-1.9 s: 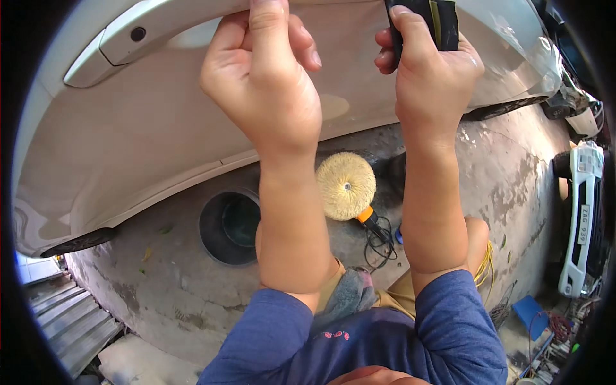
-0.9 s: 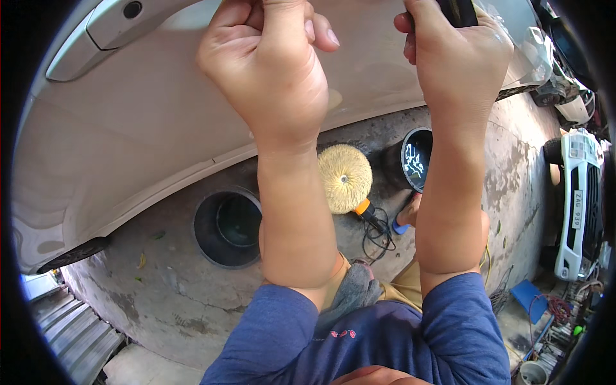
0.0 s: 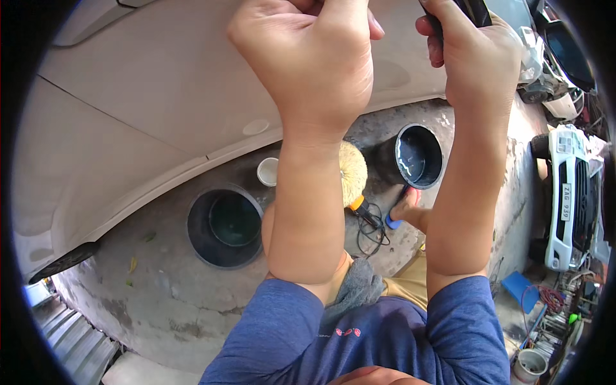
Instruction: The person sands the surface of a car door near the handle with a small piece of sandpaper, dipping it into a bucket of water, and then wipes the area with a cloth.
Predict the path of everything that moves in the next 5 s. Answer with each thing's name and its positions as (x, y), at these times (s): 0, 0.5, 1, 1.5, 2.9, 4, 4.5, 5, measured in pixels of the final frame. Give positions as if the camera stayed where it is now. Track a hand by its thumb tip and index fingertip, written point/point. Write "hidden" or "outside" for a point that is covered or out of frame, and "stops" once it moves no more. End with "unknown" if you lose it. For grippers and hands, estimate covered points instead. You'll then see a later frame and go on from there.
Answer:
folded black sandpaper: (473, 12) (472, 7) (472, 1) (467, 1) (450, 12) (472, 16) (490, 15) (485, 11)
right hand: outside/(436, 3) outside outside/(441, 12) outside outside/(419, 2) outside/(437, 16) outside/(462, 2) outside/(467, 8)

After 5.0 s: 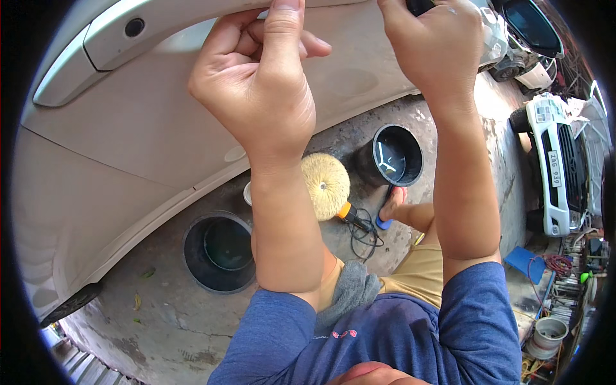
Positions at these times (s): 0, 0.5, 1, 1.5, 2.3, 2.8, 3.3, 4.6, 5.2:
folded black sandpaper: (421, 6) (462, 15) (417, 101) (443, 91) (445, 32) (454, 23) (448, 28) (448, 21) (453, 21)
left hand: outside (291, 3)/(294, 14) (386, 74)/(382, 76) (389, 63)/(391, 66) (290, 1)/(264, 16) outside/(285, 4) outside/(286, 2) outside outside
right hand: outside/(403, 8) outside (398, 98)/(398, 80) (423, 89)/(424, 76) (402, 4)/(410, 4) outside outside outside (430, 3)/outside

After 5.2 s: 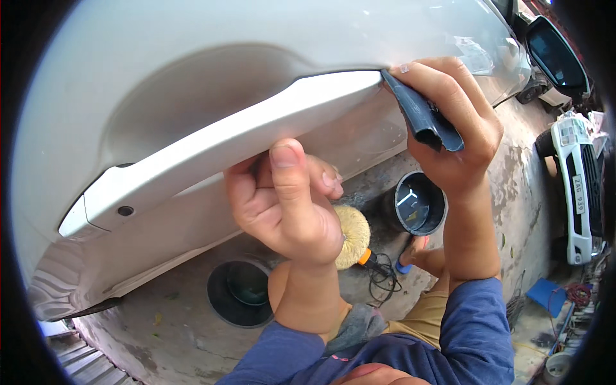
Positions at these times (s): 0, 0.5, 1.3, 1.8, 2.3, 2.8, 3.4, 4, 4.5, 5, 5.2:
folded black sandpaper: (426, 117) (436, 114) (442, 106) (443, 105) (423, 115) (425, 143) (416, 198) (412, 193) (436, 142) (421, 121) (415, 121)
left hand: (263, 143)/(271, 135) (268, 141)/(271, 128) (280, 137)/(275, 124) (270, 137)/(273, 128) (266, 138)/(275, 133) (320, 145)/(318, 132) (407, 176)/(397, 168) (390, 172)/(389, 173) (356, 134)/(354, 126) (288, 136)/(312, 142) (287, 136)/(306, 142)
right hand: (409, 96)/(405, 70) (420, 107)/(405, 63) (427, 100)/(406, 64) (397, 82)/(405, 77) (389, 91)/(397, 90) (382, 150)/(395, 128) (415, 170)/(416, 162) (404, 182)/(407, 170) (399, 122)/(412, 112) (387, 89)/(405, 84) (381, 88)/(399, 83)

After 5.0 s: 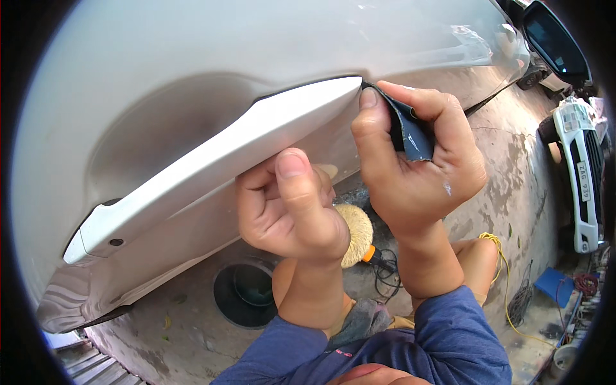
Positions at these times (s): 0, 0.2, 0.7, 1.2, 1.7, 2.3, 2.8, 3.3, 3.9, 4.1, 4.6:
folded black sandpaper: (408, 127) (402, 127) (393, 127) (398, 127) (405, 129) (389, 138) (376, 148) (375, 150) (370, 146) (371, 147) (393, 145)
white car door handle: (209, 162) (209, 162) (209, 162) (209, 162) (209, 162) (213, 182) (208, 183) (210, 183) (210, 179) (208, 180) (204, 173)
left hand: (272, 154)/(298, 156) (271, 154)/(293, 156) (277, 155)/(291, 155) (281, 155)/(286, 150) (161, 238)/(178, 152) (148, 272)/(172, 186) (144, 275)/(171, 189) (147, 274)/(172, 187) (147, 268)/(174, 184) (145, 271)/(170, 185) (150, 260)/(168, 176)
right hand: (371, 96)/(389, 89) (365, 95)/(383, 89) (362, 97)/(383, 92) (364, 96)/(384, 91) (372, 100)/(389, 93) (358, 109)/(370, 97) (343, 115)/(365, 100) (348, 115)/(364, 102) (345, 112)/(359, 99) (345, 114)/(359, 100) (363, 116)/(376, 103)

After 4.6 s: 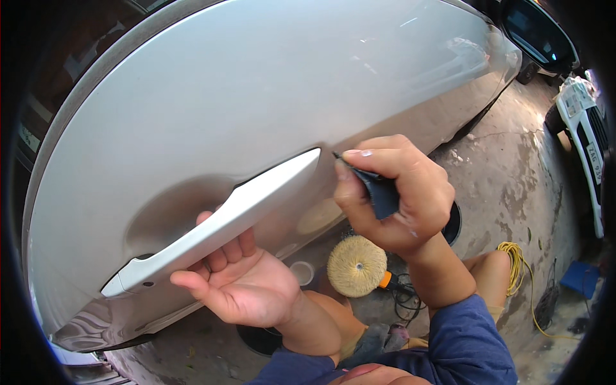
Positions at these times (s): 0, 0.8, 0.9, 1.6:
folded black sandpaper: (378, 190) (388, 168) (388, 167) (397, 164)
white car door handle: (214, 226) (222, 226) (221, 227) (227, 225)
left hand: (173, 298)/(183, 230) (181, 289)/(189, 220) (181, 290)/(190, 219) (185, 285)/(199, 217)
right hand: (349, 163)/(357, 153) (365, 140)/(362, 129) (367, 138)/(361, 127) (374, 144)/(367, 132)

